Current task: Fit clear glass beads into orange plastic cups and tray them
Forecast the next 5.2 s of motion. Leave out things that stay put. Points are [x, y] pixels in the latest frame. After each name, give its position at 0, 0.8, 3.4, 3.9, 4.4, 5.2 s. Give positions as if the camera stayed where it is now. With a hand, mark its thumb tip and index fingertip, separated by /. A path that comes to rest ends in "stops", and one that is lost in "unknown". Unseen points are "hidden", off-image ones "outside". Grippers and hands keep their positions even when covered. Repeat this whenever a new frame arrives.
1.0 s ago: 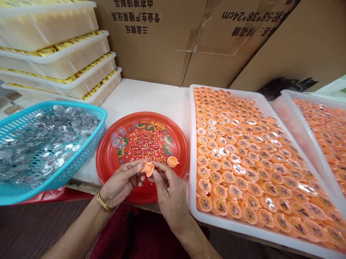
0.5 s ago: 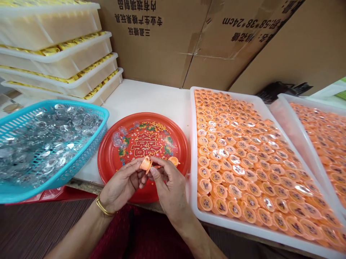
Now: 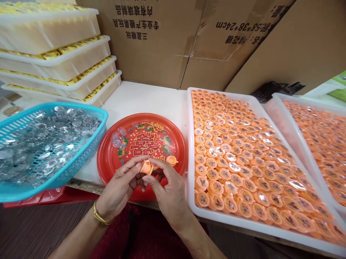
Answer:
left hand: [143, 164]/[148, 157] [147, 174]/[151, 165] [132, 153]/[137, 147] [170, 164]/[174, 157] [129, 138]/[130, 130] [122, 155]/[123, 152]
right hand: [146, 175]/[149, 160] [147, 181]/[149, 167] [213, 105]/[210, 104] [182, 154]/[175, 150] [172, 159]/[165, 156] [174, 160]/[169, 160]

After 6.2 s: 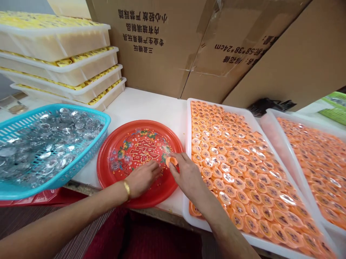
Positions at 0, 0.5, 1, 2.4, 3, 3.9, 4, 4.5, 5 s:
orange plastic cup: [171, 162] hidden hidden [152, 182] [158, 179] [151, 180] [151, 179] [156, 175] [156, 175]
small yellow beads: [153, 156] [146, 185] [146, 182] [153, 183] [159, 179] [152, 180] [152, 179] [157, 175] [157, 175]
clear round lid: hidden hidden hidden hidden hidden hidden hidden [140, 145] [146, 166]
right hand: [172, 161]/[168, 154] [168, 175]/[164, 174] [154, 188]/[151, 182] [149, 183]/[154, 174] [155, 179]/[159, 171] [150, 181]/[151, 173] [149, 181]/[151, 173] [153, 177]/[156, 168] [151, 178]/[155, 168]

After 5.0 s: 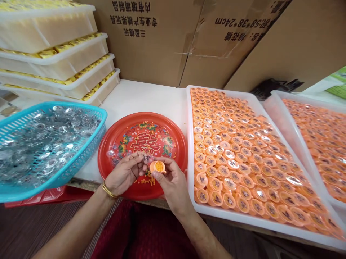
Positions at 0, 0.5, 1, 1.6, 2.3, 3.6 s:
clear round lid: [148, 158] [149, 164] [147, 167] [152, 170] [152, 166] hidden
left hand: [145, 156]/[147, 158] [149, 164]/[147, 161] [150, 172]/[154, 167] [154, 167]/[154, 168] [153, 164]/[152, 165] [148, 165]/[152, 160]
right hand: [153, 170]/[157, 160] [156, 171]/[158, 160] [153, 171]/[155, 161] [150, 174]/[149, 164] [153, 170]/[152, 162] [151, 175]/[153, 157]

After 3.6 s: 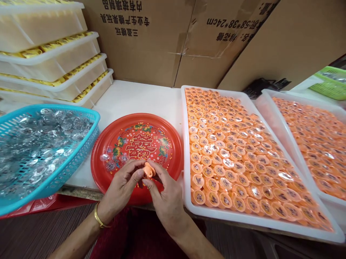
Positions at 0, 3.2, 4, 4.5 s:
left hand: [143, 168]/[147, 162] [109, 169]/[112, 153] unknown
right hand: [147, 178]/[148, 160] [147, 158]/[140, 148] unknown

